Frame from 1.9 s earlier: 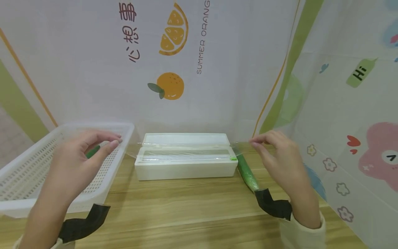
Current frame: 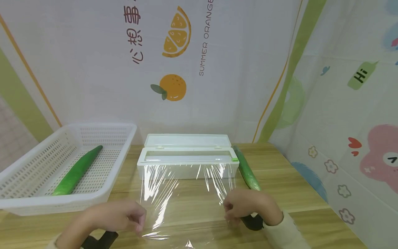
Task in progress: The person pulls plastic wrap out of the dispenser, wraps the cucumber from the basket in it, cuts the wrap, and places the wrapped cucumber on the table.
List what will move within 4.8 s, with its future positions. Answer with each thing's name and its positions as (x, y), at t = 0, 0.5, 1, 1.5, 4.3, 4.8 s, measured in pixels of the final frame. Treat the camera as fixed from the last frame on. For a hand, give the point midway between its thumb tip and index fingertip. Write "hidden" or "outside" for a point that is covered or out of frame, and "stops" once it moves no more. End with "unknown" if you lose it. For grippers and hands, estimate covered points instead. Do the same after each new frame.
left hand: (136, 233) (140, 234) (145, 235) (142, 242) unknown
right hand: (228, 220) (222, 221) (222, 224) (224, 229) (100, 210) unknown

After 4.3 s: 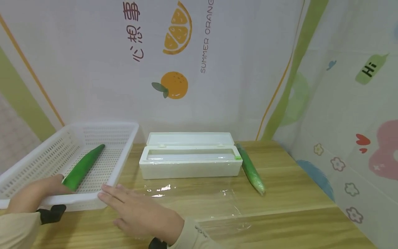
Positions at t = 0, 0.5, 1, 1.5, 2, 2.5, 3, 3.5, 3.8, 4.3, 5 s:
green cucumber: hidden hidden (69, 154) (72, 135) (126, 137) (182, 168) (190, 196) (190, 203) (190, 206) (190, 214) (188, 216)

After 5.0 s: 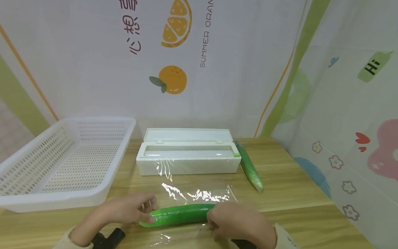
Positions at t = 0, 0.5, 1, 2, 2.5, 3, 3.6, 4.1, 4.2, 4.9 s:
clear plastic wrap sheet: (189, 199) (189, 198) (188, 195) (190, 191) (189, 189) stops
green cucumber: (187, 214) (187, 213) (186, 213) (189, 207) (188, 205) stops
left hand: (152, 219) (154, 218) (165, 226) (162, 207) (156, 200) (161, 200) (170, 205) stops
right hand: (215, 233) (212, 233) (207, 216) (218, 204) (217, 196) (216, 194) (214, 192) (218, 183) (218, 189) (210, 203)

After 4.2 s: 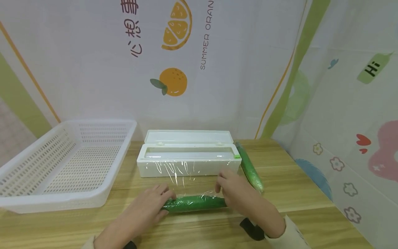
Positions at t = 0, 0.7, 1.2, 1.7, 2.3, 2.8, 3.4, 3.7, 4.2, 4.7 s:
clear plastic wrap sheet: (190, 188) (188, 189) (189, 187) (188, 186) (188, 183) (188, 180) (188, 179) (189, 179) (168, 180) (168, 180)
green cucumber: (190, 203) (188, 204) (188, 201) (187, 196) (187, 190) (187, 184) (187, 184) (189, 184) (172, 185) (172, 185)
left hand: (169, 207) (168, 207) (164, 203) (165, 194) (165, 190) (163, 185) (162, 185) (162, 182) (199, 170) (234, 164)
right hand: (218, 190) (210, 204) (210, 197) (210, 193) (210, 188) (210, 184) (210, 182) (212, 182) (232, 166) (235, 167)

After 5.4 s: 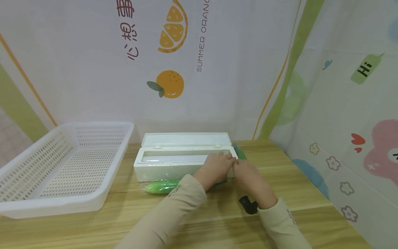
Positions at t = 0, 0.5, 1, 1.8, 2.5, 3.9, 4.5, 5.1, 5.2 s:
clear plastic wrap sheet: (165, 182) (165, 182) (165, 182) (165, 182) (165, 182) (165, 182) (186, 183) (186, 190) (185, 192)
green cucumber: (168, 186) (168, 186) (168, 186) (168, 186) (168, 186) (168, 186) (184, 185) (184, 193) (184, 197)
left hand: (228, 165) (222, 165) (193, 164) (182, 164) (154, 166) (143, 167) (168, 186) (168, 196) (168, 200)
right hand: (232, 172) (232, 172) (233, 173) (232, 173) (233, 173) (233, 171) (208, 183) (208, 195) (208, 199)

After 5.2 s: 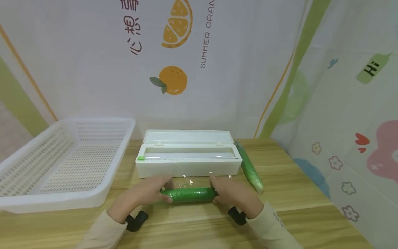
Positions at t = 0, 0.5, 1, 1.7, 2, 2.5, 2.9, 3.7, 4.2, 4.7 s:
clear plastic wrap sheet: (190, 190) (190, 195) (191, 192) (190, 187) (190, 186) (191, 188) (190, 190) (189, 162) stops
green cucumber: (189, 195) (189, 198) (190, 192) (190, 187) (189, 186) (190, 188) (189, 190) (189, 162) stops
left hand: (170, 197) (170, 195) (168, 191) (169, 187) (168, 189) (167, 192) (166, 189) (161, 157) (145, 154) (145, 146)
right hand: (210, 197) (210, 200) (208, 190) (209, 186) (210, 186) (209, 189) (210, 188) (216, 158) (208, 162) (213, 168)

